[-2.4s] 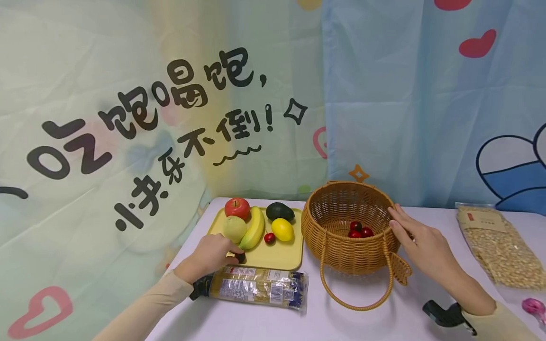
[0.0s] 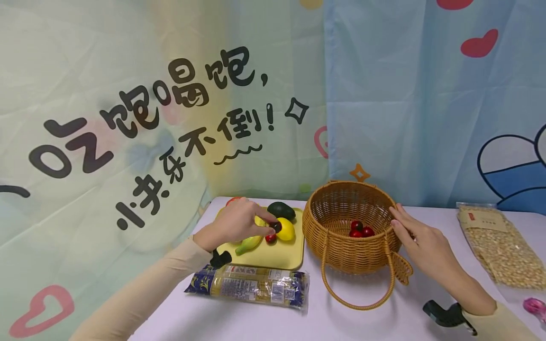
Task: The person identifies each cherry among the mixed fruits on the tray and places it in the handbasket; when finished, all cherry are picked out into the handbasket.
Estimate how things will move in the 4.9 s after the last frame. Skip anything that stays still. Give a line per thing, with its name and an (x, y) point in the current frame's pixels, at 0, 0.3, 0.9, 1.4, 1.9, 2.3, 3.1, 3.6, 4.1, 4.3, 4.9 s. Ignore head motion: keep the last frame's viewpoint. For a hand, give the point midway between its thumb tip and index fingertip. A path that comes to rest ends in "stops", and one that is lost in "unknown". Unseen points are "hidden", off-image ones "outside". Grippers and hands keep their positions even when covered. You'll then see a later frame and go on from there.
dark purple cherry: (276, 226) (300, 206) (345, 191) (366, 195) (369, 209) (368, 215) (373, 230) stops
left hand: (283, 225) (307, 207) (350, 191) (371, 196) (374, 210) (373, 214) (374, 212) (373, 192) (312, 181) (290, 196) (273, 230)

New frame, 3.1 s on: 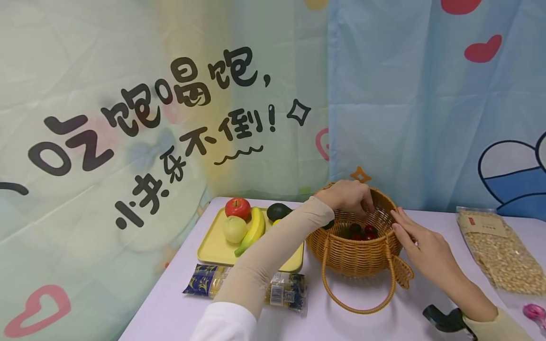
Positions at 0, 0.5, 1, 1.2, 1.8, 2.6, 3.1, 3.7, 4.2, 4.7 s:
bright red cherry: (270, 239) (270, 239) (270, 239) (270, 239) (270, 239) (270, 238) (269, 238) (263, 237) (275, 221) (321, 199)
left hand: (375, 215) (375, 195) (313, 183) (291, 197) (273, 232) (280, 238) (280, 238) (273, 238) (284, 221) (330, 203)

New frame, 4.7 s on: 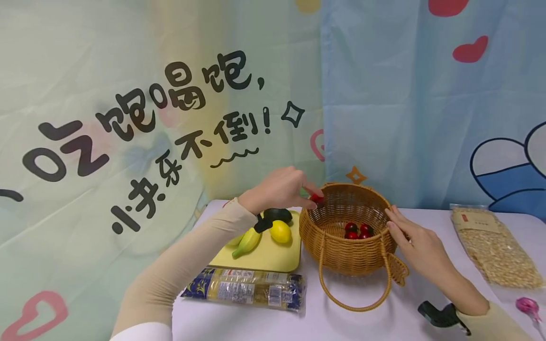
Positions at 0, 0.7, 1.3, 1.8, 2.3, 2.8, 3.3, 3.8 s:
bright red cherry: (317, 199) (350, 202) (362, 213) (360, 220) (358, 226) stops
left hand: (325, 203) (356, 202) (366, 213) (364, 220) (363, 224) (366, 223) (366, 202) (333, 193)

